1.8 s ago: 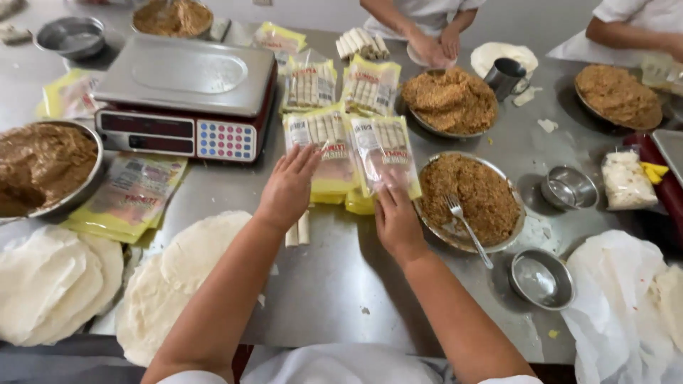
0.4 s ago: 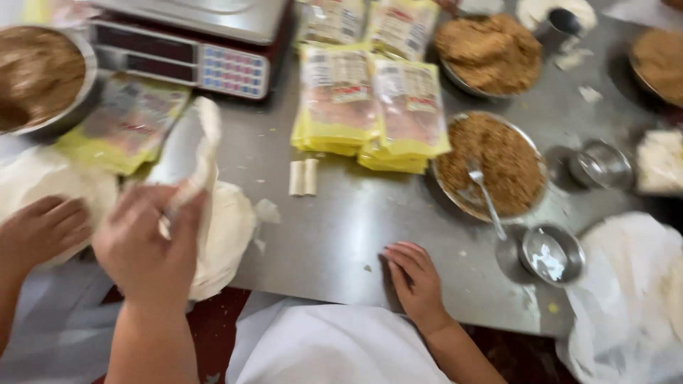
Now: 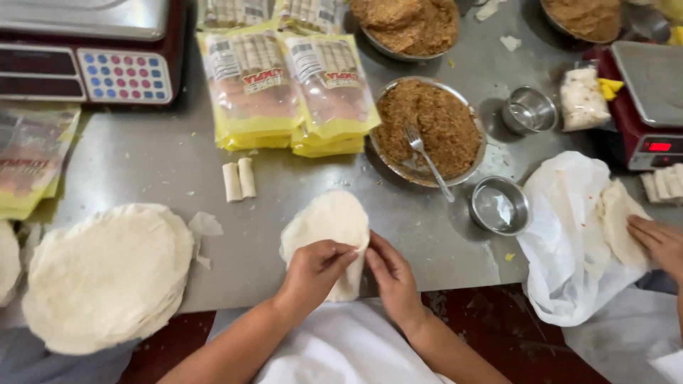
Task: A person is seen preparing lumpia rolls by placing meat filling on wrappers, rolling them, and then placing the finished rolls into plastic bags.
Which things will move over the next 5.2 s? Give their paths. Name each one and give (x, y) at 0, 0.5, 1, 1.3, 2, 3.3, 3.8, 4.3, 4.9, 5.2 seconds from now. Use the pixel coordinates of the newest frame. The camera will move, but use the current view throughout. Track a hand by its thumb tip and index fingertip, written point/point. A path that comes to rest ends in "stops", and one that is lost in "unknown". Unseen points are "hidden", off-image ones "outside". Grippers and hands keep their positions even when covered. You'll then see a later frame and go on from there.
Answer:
thin white lumpia wrapper: (327, 237) (326, 230) (328, 236) (345, 259) (342, 215) (338, 223) (343, 239) (345, 253) (347, 242) (325, 230)
thick bunch of white wrappers: hidden hidden hidden hidden (127, 214) (143, 243) (143, 243) (143, 243) hidden hidden
small bunch of white wrappers: hidden hidden hidden hidden hidden hidden hidden hidden (174, 233) (138, 241)
left hand: (356, 252)/(359, 252) (359, 249)/(361, 255) (356, 248)/(346, 230) (339, 237)/(346, 230) (23, 253)/(29, 261) (333, 220)/(333, 224) (310, 231)/(299, 207) (333, 221)/(328, 219) (198, 209)/(180, 208) (366, 276)/(357, 252)
right hand: (370, 249)/(365, 230) (376, 255)/(370, 248) (356, 254)/(359, 235) (370, 257)/(368, 236) (375, 224)/(372, 202) (383, 229)/(377, 233) (371, 243)/(369, 234) (370, 233)/(382, 251) (358, 233)/(366, 247) (363, 234)/(365, 250)

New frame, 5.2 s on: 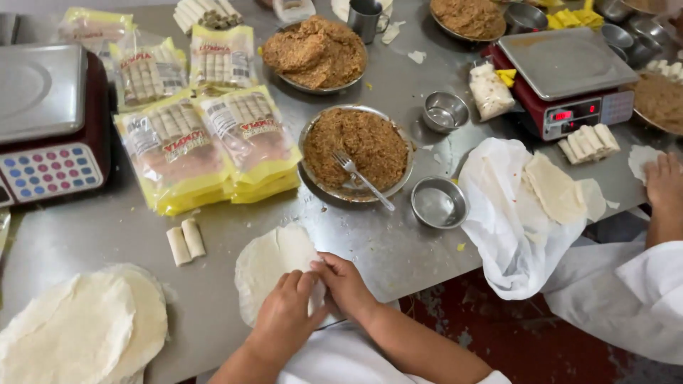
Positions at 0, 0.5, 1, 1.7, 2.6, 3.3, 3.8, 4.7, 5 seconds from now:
thin white lumpia wrapper: (275, 269) (274, 268) (275, 267) (292, 286) (361, 268) (262, 270) (249, 272) (278, 274) (280, 301)
thin bunch of white wrappers: hidden hidden hidden hidden (162, 295) (35, 353) stops
left hand: (326, 303)/(311, 282) (306, 287)/(311, 286) (305, 290)/(299, 281) (306, 295)/(292, 272) (136, 272)/(143, 278) (225, 287)/(210, 268) (289, 289)/(281, 284) (253, 291)/(245, 267) (260, 283)/(254, 273)
right hand: (312, 263)/(318, 277) (310, 283)/(313, 278) (315, 289)/(315, 281) (318, 291)/(306, 289) (374, 236)/(372, 240) (305, 251)/(294, 252) (297, 272)/(294, 264) (311, 273)/(304, 266) (310, 289)/(305, 285)

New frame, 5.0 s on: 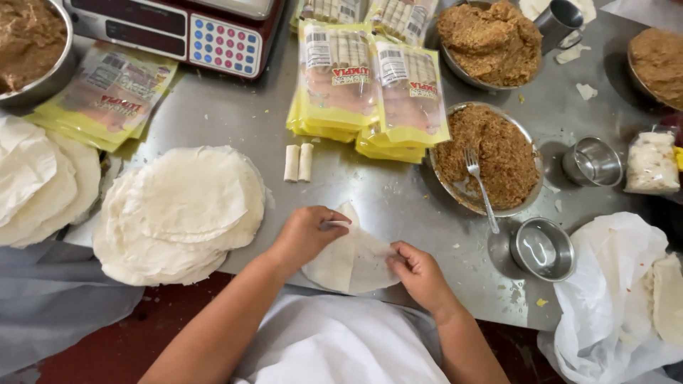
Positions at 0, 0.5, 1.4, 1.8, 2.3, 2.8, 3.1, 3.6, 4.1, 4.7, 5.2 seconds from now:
thin white lumpia wrapper: (352, 256) (428, 247) (359, 273) (391, 230) (382, 247) (375, 245) (373, 247) (383, 246) stops
thin white lumpia wrapper: hidden (302, 210) (200, 192) stops
metal fork: (481, 188) (481, 188) (481, 188) (481, 188) (481, 188) (481, 188) (481, 188) (479, 174) (518, 180) (479, 223) (421, 264)
left hand: (346, 231)/(342, 220) (273, 183)/(272, 188) (349, 264)/(353, 249) (359, 254)/(369, 248) (350, 276)/(360, 271) (353, 276)/(360, 271) (352, 276)/(360, 272) (348, 265)/(359, 263) (355, 262)/(361, 263) (353, 264)/(360, 265) (350, 262)/(353, 266)
right hand: (384, 260)/(381, 253) (461, 234)/(454, 237) (380, 261)/(376, 251) (425, 279)/(414, 263) (525, 248)/(533, 237) (382, 249)/(385, 205) (368, 242)/(373, 201) (482, 199)/(488, 184) (537, 207)/(528, 183) (498, 249)/(491, 233) (447, 283)/(434, 269)

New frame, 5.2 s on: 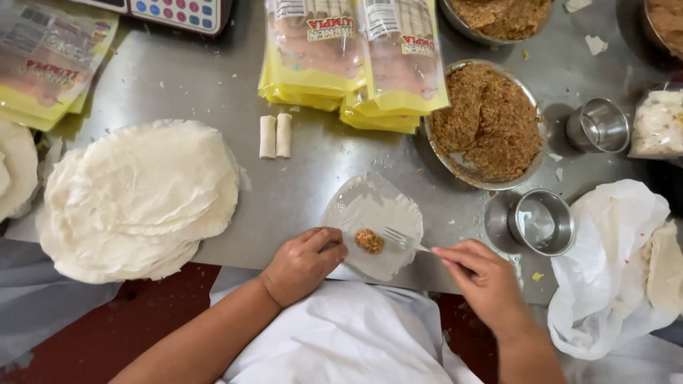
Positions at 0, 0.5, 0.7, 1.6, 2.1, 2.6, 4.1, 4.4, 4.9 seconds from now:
thin white lumpia wrapper: (372, 226) (372, 226) (372, 226) (375, 216) (375, 213) (367, 206) (376, 200) (379, 199) (381, 185)
metal fork: (414, 244) (402, 232) (438, 201) (508, 172) stops
left hand: (338, 246)/(342, 251) (344, 248)/(344, 249) (352, 256)/(352, 252) (357, 232)/(355, 223) (350, 219)/(353, 218) (348, 224)/(356, 217) (370, 205)/(366, 197) (371, 194)/(370, 193) (372, 176)/(369, 175)
right hand: (441, 264)/(428, 249) (424, 249)/(410, 239) (459, 223)/(451, 208) (388, 240)/(390, 229) (397, 233)/(397, 218) (380, 240)/(372, 224) (393, 217)/(388, 205) (395, 209)/(390, 196) (398, 191)/(393, 181)

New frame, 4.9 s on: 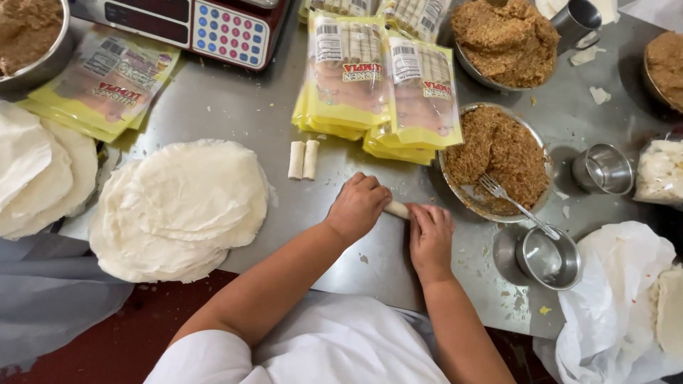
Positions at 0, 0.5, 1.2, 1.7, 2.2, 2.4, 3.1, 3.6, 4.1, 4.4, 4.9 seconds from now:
thin white lumpia wrapper: (396, 209) (389, 223) (339, 199) (312, 156) (306, 155) stops
thin white lumpia wrapper: (200, 190) (200, 190) (200, 190) (207, 186) (266, 232) (302, 220) (354, 235) stops
metal fork: (518, 206) (518, 206) (518, 206) (518, 206) (518, 206) (518, 206) (518, 206) (518, 206) (518, 206) (499, 191) (544, 196)
left hand: (388, 200)/(385, 199) (386, 226)/(387, 216) (289, 204)/(282, 180) (241, 213)/(237, 203) (257, 224)/(265, 226) (299, 207)/(300, 193) (320, 264)/(325, 261) stops
right hand: (412, 216)/(408, 206) (390, 234)/(396, 216) (336, 204)/(341, 191) (316, 160)/(327, 144) (278, 242)/(277, 216) (339, 205)/(341, 195) (516, 252)/(529, 246) (360, 248)/(366, 210) (337, 235)/(342, 195) (479, 199)/(488, 189) (558, 211)/(555, 207)

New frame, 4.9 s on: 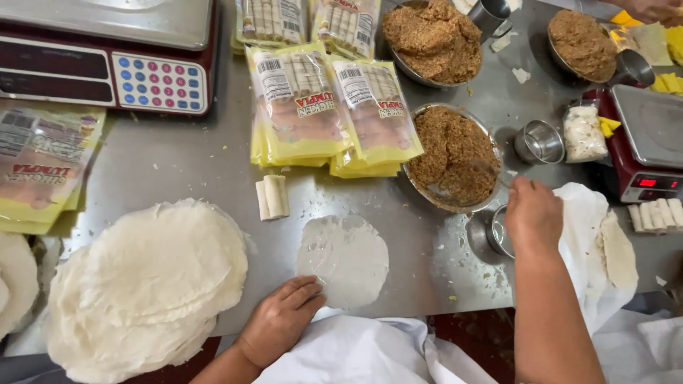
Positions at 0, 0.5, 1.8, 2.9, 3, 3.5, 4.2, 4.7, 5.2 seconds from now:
thin white lumpia wrapper: (343, 260) (343, 260) (343, 260) (344, 252) (345, 248) (343, 249) (333, 244) (343, 244) (342, 244)
metal fork: (499, 178) (474, 190) (424, 243) (470, 206) stops
left hand: (313, 302)/(323, 301) (313, 301)/(323, 299) (318, 301)/(321, 298) (331, 278)/(329, 265) (328, 270)/(326, 257) (334, 277)/(343, 266) (328, 267)/(328, 250) (340, 269)/(340, 262) (334, 253)/(331, 250)
right hand: (515, 191)/(511, 188) (484, 196)/(483, 191) (431, 245)/(427, 242) (358, 278)/(355, 264) (363, 270)/(359, 259) (377, 274)/(372, 263) (346, 277)/(339, 263) (346, 275)/(345, 255) (346, 270)/(349, 258)

